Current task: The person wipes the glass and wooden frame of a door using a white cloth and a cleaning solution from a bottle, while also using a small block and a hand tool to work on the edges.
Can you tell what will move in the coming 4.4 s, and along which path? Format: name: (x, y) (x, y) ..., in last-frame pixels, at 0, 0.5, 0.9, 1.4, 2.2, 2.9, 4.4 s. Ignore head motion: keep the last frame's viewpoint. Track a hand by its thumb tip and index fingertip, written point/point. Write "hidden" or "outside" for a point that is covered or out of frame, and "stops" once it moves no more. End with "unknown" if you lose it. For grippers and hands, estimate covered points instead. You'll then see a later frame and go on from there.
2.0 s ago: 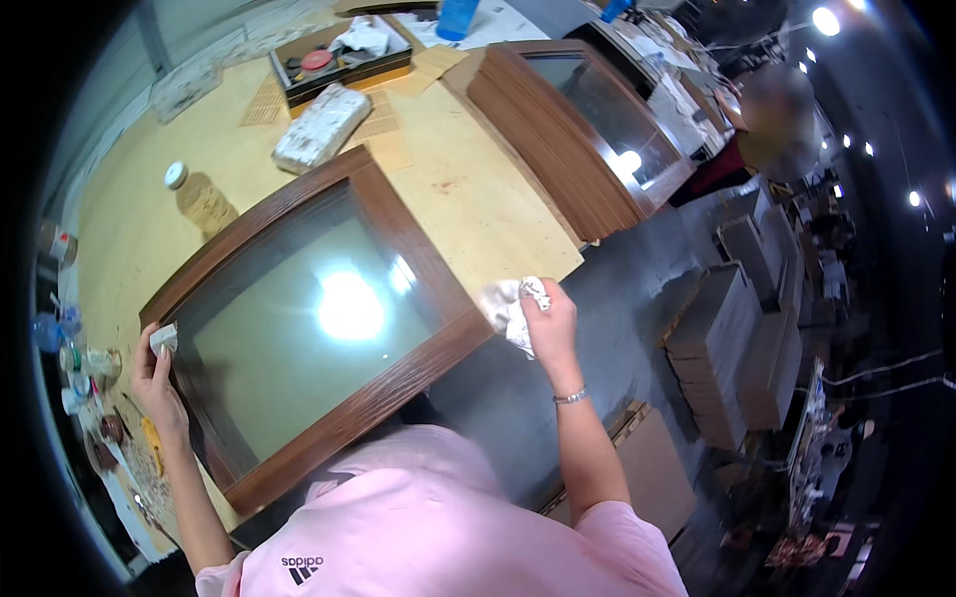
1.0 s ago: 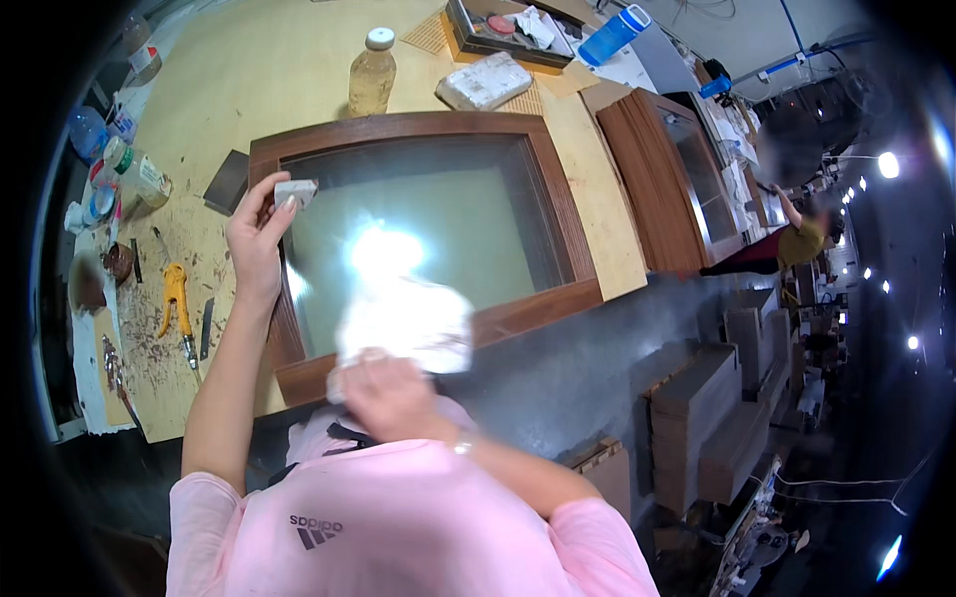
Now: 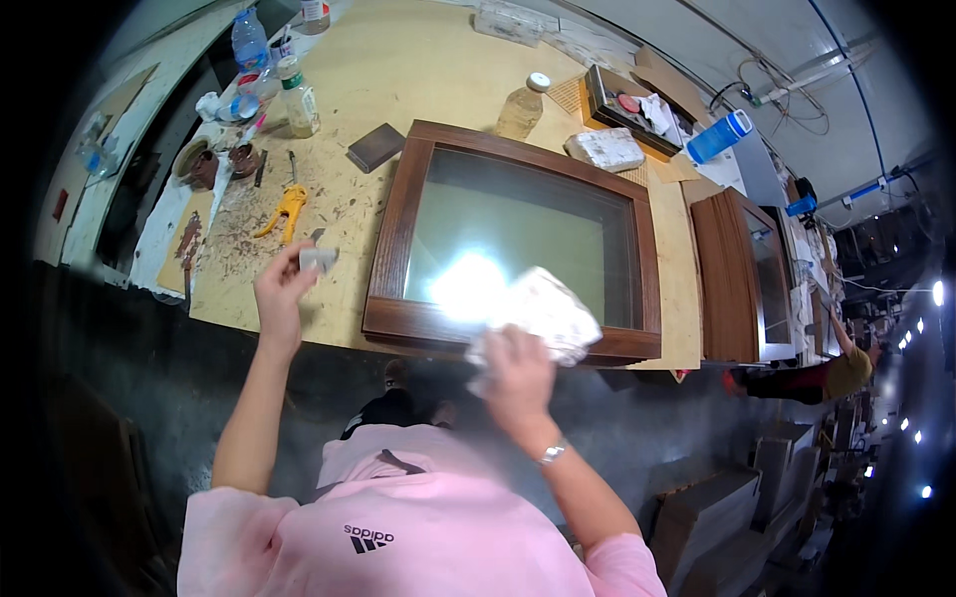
stained white cloth: (541, 321) (389, 302) (344, 304) (341, 221) (419, 226) (422, 216) (408, 274)
small gray block: (317, 260) (246, 250) (228, 243) (221, 234) stops
left hand: (310, 263)/(309, 239) (242, 254)/(242, 237) (228, 229)/(218, 230) (336, 236)/(351, 192) (398, 285)/(426, 248) (402, 243)/(430, 212) (410, 265)/(430, 249)
right hand: (482, 366)/(480, 335) (360, 368)/(341, 342) (317, 331)/(316, 309) (407, 285)/(436, 249) (469, 330)/(483, 290) (579, 321)/(602, 299) (594, 307)/(612, 285)

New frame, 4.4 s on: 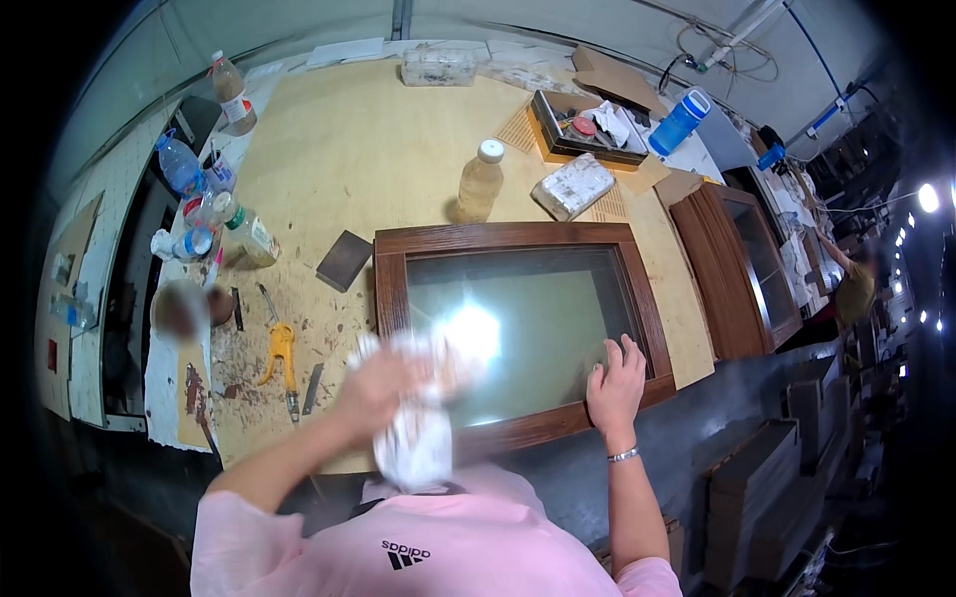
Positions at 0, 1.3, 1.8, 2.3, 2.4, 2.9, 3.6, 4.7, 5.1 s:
stained white cloth: (415, 403) (404, 330) (407, 333) (405, 334) (403, 336) (410, 329) (486, 341) (446, 286) (449, 275)
left hand: (414, 393)/(428, 374) (424, 341)/(439, 300) (423, 345)/(443, 304) (424, 345)/(445, 304) (423, 345)/(444, 304) (388, 310)/(377, 268) (319, 296)/(318, 286) (419, 265)/(415, 247) (421, 241)/(416, 213)

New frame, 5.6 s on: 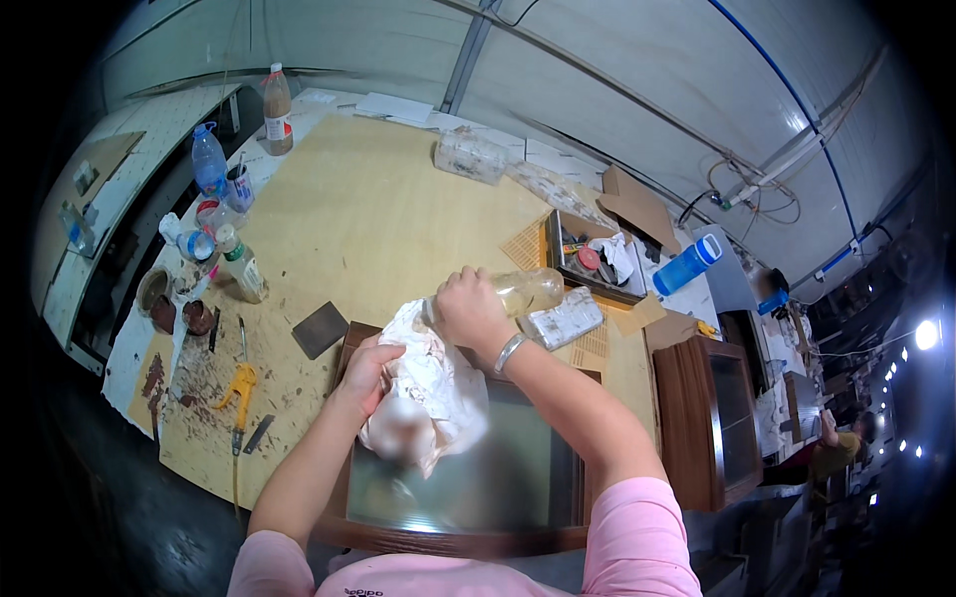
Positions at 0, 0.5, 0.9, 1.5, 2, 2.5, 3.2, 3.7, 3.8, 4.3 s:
stained white cloth: (423, 388) (369, 380) (405, 411) (505, 391) (470, 442) (395, 464) (374, 438) (434, 387) (466, 395) (439, 390)
white-capped bottle of yellowish liquid: (500, 296) (463, 293) stops
left hand: (402, 349)/(416, 331) (330, 345)/(346, 324) (463, 467)/(483, 433) (555, 456)/(557, 417) (506, 519)/(524, 485) (469, 537)/(477, 497) (435, 480)/(435, 440) (526, 427)/(531, 392) (556, 426)/(563, 394) (516, 435)/(530, 411)
right hand: (452, 310)/(455, 303) (443, 280)/(453, 275) (451, 289)/(468, 268) (591, 409)/(586, 415) (586, 404)/(579, 415) stops

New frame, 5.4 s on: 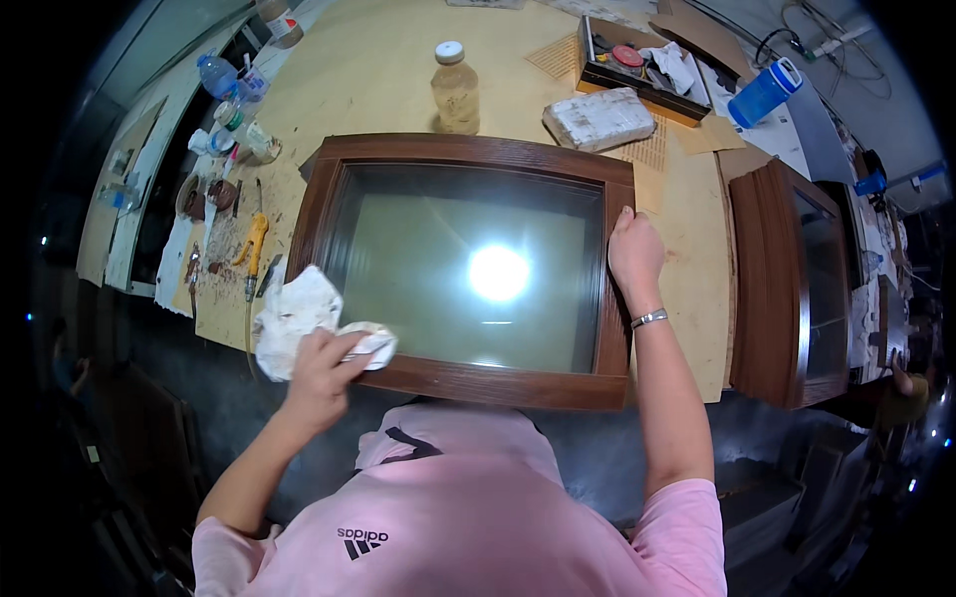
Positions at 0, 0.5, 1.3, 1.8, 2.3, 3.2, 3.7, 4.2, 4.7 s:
wooden door with glass pane: (466, 266) (466, 263) (455, 257) (455, 257) (455, 257) (457, 266) (453, 264) stops
stained white cloth: (311, 325) (355, 366) (583, 344) (539, 352) (583, 339) (564, 344) stops
small gray block: (211, 267) (211, 267) (208, 276) (212, 254) (321, 319) (414, 360) (408, 360) (374, 351) (260, 309)
left hand: (362, 378)/(384, 361) (419, 390)/(448, 366) (211, 283)/(210, 267) (216, 263)/(216, 252) (305, 316)/(316, 295) (390, 371)/(396, 344) (390, 371)/(393, 351) (376, 365)/(375, 347) (272, 313)/(270, 293)
right hand: (624, 207)/(626, 230) (620, 205)/(626, 217) (654, 303)/(651, 270) (544, 336)/(556, 300) (590, 336)/(579, 300) (553, 396)/(540, 348) (554, 396)/(540, 350) (556, 392)/(542, 350) (564, 374)/(550, 337)

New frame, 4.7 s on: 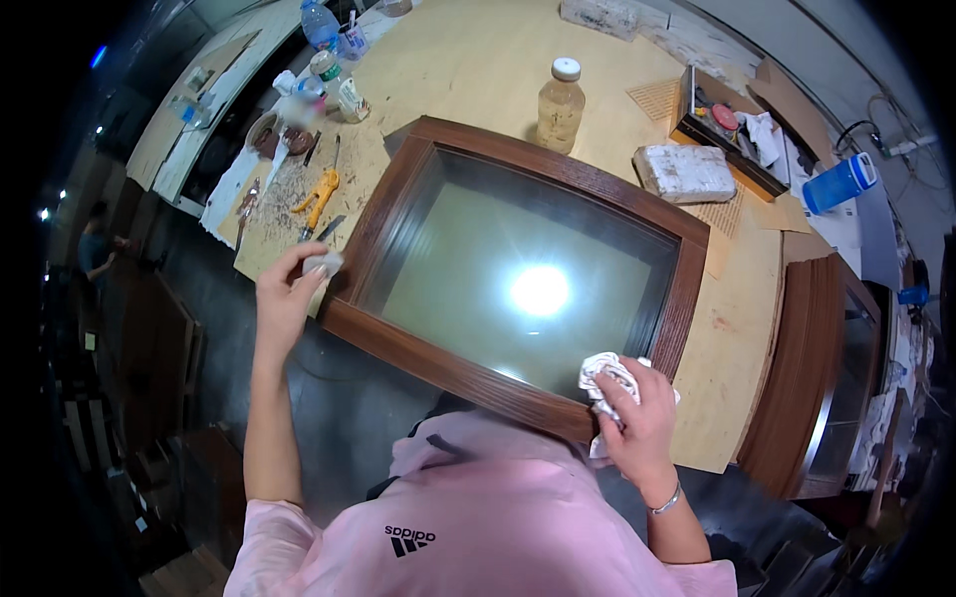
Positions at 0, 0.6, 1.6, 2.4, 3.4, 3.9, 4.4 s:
wooden door with glass pane: (515, 272) (512, 269) (508, 257) (503, 255) (511, 269) (511, 270) (500, 254)
stained white cloth: (612, 388) (479, 351) (494, 350) (487, 344) (482, 343) (483, 344) (431, 322)
small gray block: (323, 264) (399, 220) (282, 208) stops
putty knife with brown paste: (242, 221) (242, 221) (242, 221) (222, 233) (322, 289) (323, 285) (291, 238)
left hand: (329, 270)/(332, 250) (403, 231)/(415, 207) (283, 207)/(282, 210) (231, 244)/(231, 241) (313, 286)/(318, 286) (317, 282)/(321, 284) (286, 246)/(291, 242)
right hand: (599, 411)/(599, 374) (467, 374)/(457, 340) (480, 377)/(478, 344) (477, 368)/(473, 335) (469, 366)/(466, 336) (469, 365)/(466, 336) (423, 348)/(415, 313)

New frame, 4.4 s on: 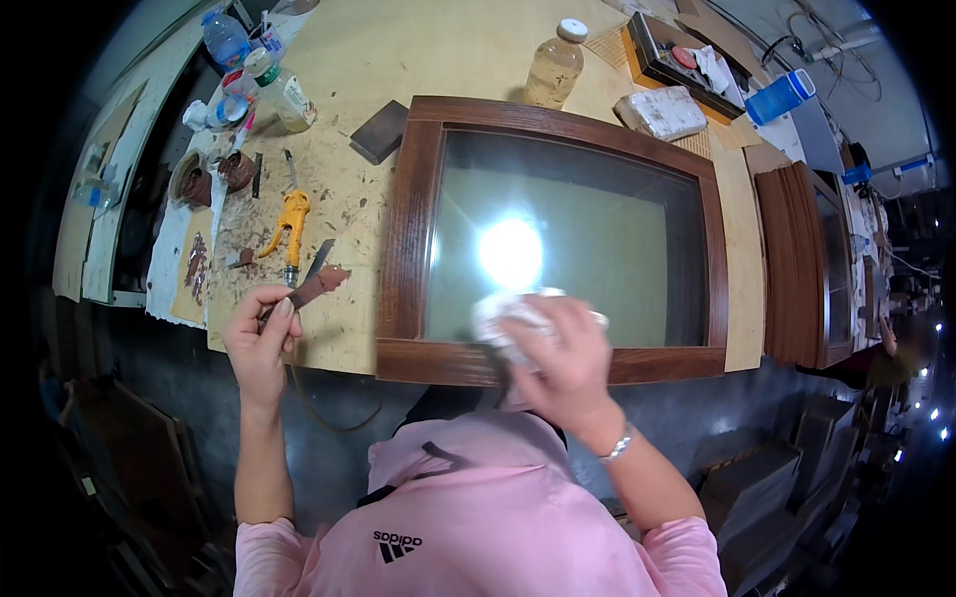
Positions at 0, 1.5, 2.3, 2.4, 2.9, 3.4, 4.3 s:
stained white cloth: (520, 325) (430, 317) (435, 347) (437, 346) (569, 330) stops
putty knife with brown paste: (311, 288) (270, 327) (273, 361) (289, 364) (339, 393) (341, 398) (338, 391)
left hand: (288, 302)/(292, 294) (281, 345)/(285, 340) (287, 373)/(292, 371) (299, 376)/(304, 374) (337, 406)/(340, 394) (340, 412)/(339, 402) (330, 398)/(342, 393)
right hand: (515, 356)/(503, 323) (395, 377)/(385, 364) (395, 364)/(386, 354) (388, 359)/(384, 349) (563, 324)/(565, 319) stops

